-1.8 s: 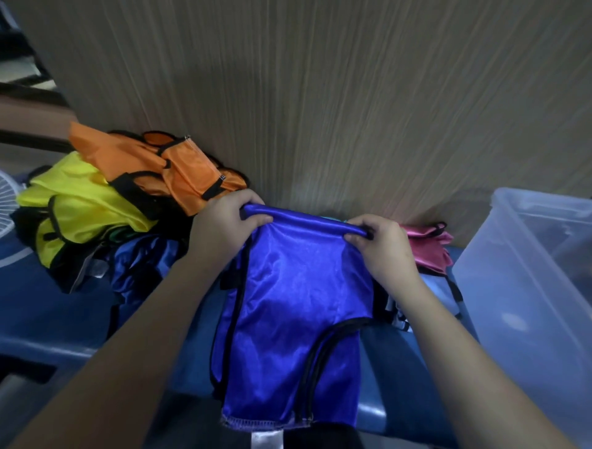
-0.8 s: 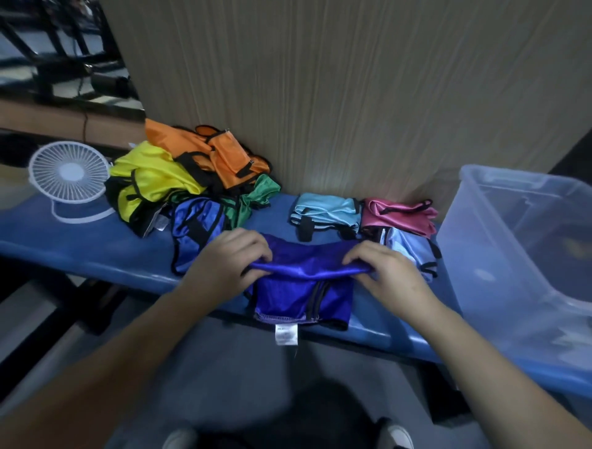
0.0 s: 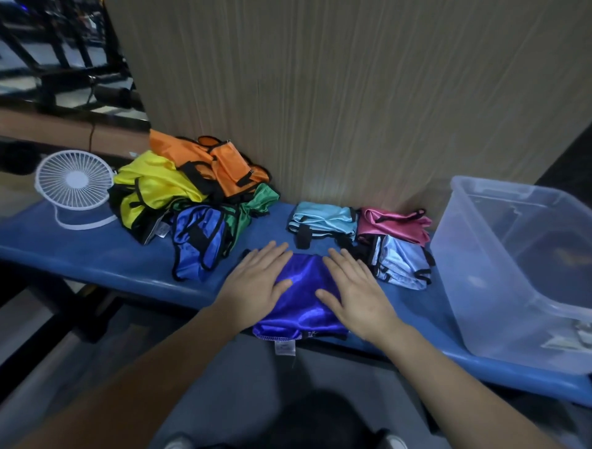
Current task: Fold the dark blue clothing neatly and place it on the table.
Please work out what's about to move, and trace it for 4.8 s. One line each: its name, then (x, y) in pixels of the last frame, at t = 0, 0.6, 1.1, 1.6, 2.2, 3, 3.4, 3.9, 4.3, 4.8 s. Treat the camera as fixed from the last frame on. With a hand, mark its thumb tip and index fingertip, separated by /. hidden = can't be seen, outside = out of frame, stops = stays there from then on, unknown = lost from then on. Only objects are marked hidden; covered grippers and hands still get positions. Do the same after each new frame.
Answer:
dark violet-blue satin vest: (302, 296) (298, 296) (300, 299) (299, 267) (291, 281) (296, 270) (294, 275) (294, 267) (303, 266) (308, 286)
left hand: (290, 278)/(289, 249) (276, 264)/(272, 246) (268, 280)/(268, 260) (270, 243)/(270, 231) (239, 279)/(259, 260) (260, 251)/(260, 228) (310, 246)/(313, 225) (308, 224)/(309, 222) (289, 226)/(291, 215) (281, 246)/(281, 230)
right hand: (318, 290)/(325, 257) (332, 281)/(337, 259) (330, 290)/(330, 260) (334, 260)/(337, 248) (352, 283)/(334, 270) (337, 236)/(338, 235) (311, 235)/(315, 229) (327, 267)/(325, 265) (339, 242)/(332, 237) (334, 253)/(334, 247)

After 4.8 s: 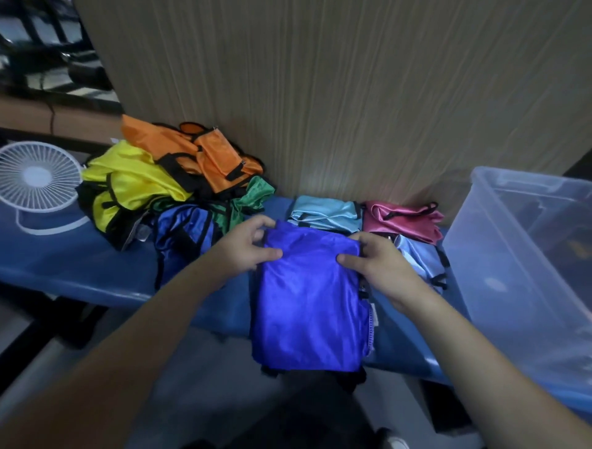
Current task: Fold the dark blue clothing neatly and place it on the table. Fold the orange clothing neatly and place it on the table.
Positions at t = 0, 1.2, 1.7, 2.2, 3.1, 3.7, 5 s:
dark violet-blue satin vest: (311, 298) (303, 290) (302, 288) (302, 270) (302, 252) stops
royal blue vest with black trim: (184, 239) (184, 239) (184, 239) (184, 239) (184, 239) (178, 247) (178, 304)
left hand: (280, 253)/(279, 234) (274, 283)/(282, 279) (281, 313)/(281, 287) (286, 288)/(285, 271) (273, 259)/(275, 248) (177, 262)/(156, 238) (128, 306)/(172, 287)
right hand: (341, 259)/(340, 253) (345, 293)/(339, 281) (324, 308)/(328, 295) (321, 295)/(323, 279) (310, 271)/(311, 262) (209, 299)/(206, 265) (228, 329)/(219, 325)

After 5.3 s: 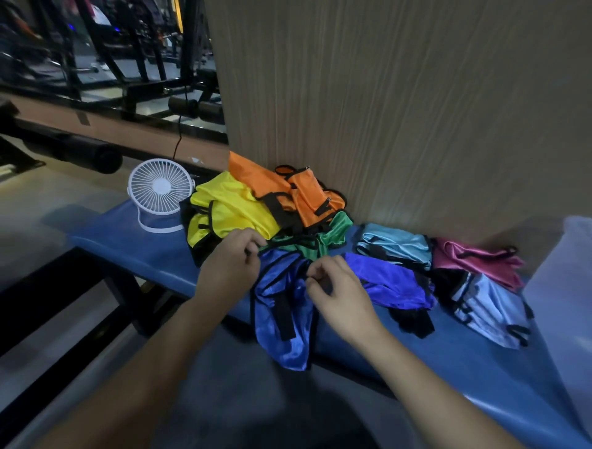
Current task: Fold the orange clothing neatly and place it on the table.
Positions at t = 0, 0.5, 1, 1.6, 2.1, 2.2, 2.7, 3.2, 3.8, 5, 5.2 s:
orange vest with black trim: (290, 192) (291, 187) (280, 191) (292, 166) hidden hidden hidden (493, 419) outside outside outside
royal blue vest with black trim: (282, 305) (359, 358) stops
left hand: (252, 250)/(265, 245) (285, 202)/(288, 190) (286, 216)/(280, 200) (300, 193)/(294, 168) (495, 241)/(524, 72) unknown
right hand: (310, 282)/(309, 279) (315, 212)/(323, 201) (305, 205)/(304, 199) (315, 179)/(316, 170) unknown

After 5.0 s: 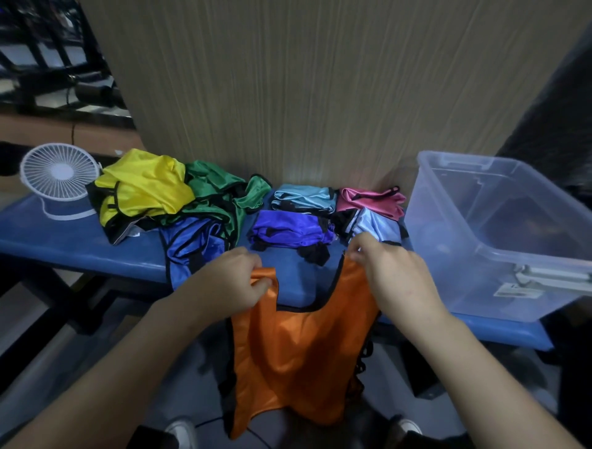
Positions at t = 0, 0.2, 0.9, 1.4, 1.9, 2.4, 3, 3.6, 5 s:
orange vest with black trim: (301, 352) (298, 356) (307, 348) (288, 343) (298, 338) (298, 351) stops
left hand: (268, 275)/(256, 276) (273, 275)/(258, 280) (265, 245)/(263, 255) (247, 251)/(243, 252) (272, 251)/(271, 246) (295, 279)/(296, 254) (284, 284)/(277, 292) (273, 289)/(280, 277) (285, 281)/(287, 278)
right hand: (350, 255)/(356, 252) (349, 269)/(344, 260) (370, 243)/(365, 246) (382, 238)/(376, 241) (351, 250)/(348, 256) (292, 286)/(301, 275) (300, 282)/(312, 280) (297, 295)/(300, 271) (294, 280)/(322, 294)

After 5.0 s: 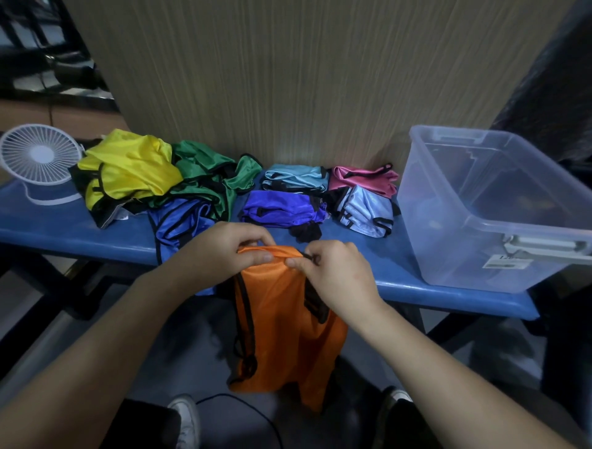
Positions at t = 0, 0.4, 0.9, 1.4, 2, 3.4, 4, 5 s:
orange vest with black trim: (287, 326) (282, 323) (279, 327) (277, 331) (282, 335) (278, 329) (285, 320) (279, 341)
left hand: (275, 257)/(277, 255) (271, 249)/(279, 241) (268, 264)/(271, 240) (268, 243)/(268, 245) (249, 251)/(243, 241) (181, 226)/(169, 238) (261, 227)/(250, 245) (303, 297)/(301, 271)
right hand: (285, 256)/(313, 270) (281, 268)/(272, 260) (288, 249)/(286, 250) (279, 256)/(281, 249) (343, 284)/(336, 242) (364, 246)/(380, 259) (328, 249)/(333, 269) (297, 262)/(282, 263)

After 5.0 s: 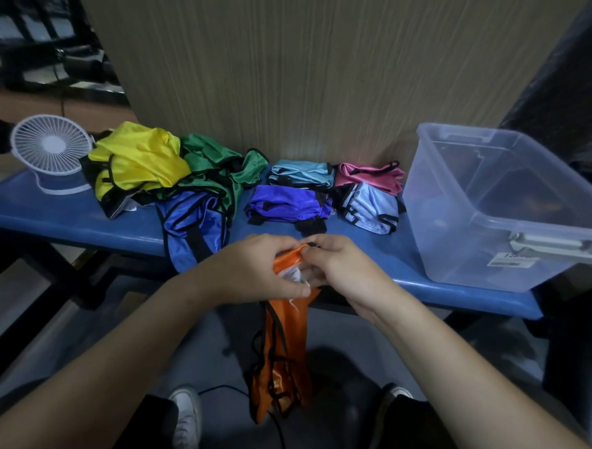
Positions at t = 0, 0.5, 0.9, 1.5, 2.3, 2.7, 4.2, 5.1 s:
orange vest with black trim: (284, 331) (274, 333) (264, 318) (278, 304) (302, 249) (304, 158) (311, 193) (313, 224)
left hand: (308, 289)/(307, 263) (275, 259)/(293, 262) (244, 236)/(270, 230) (217, 206)/(226, 209) outside outside (288, 81)/(305, 74) (289, 301)/(304, 280)
right hand: (303, 254)/(288, 256) (290, 285)/(296, 280) (298, 312)/(296, 296) (321, 279)/(328, 280) (386, 148)/(388, 151) (362, 92)/(364, 96) (376, 138)/(364, 135) (365, 230)/(350, 226)

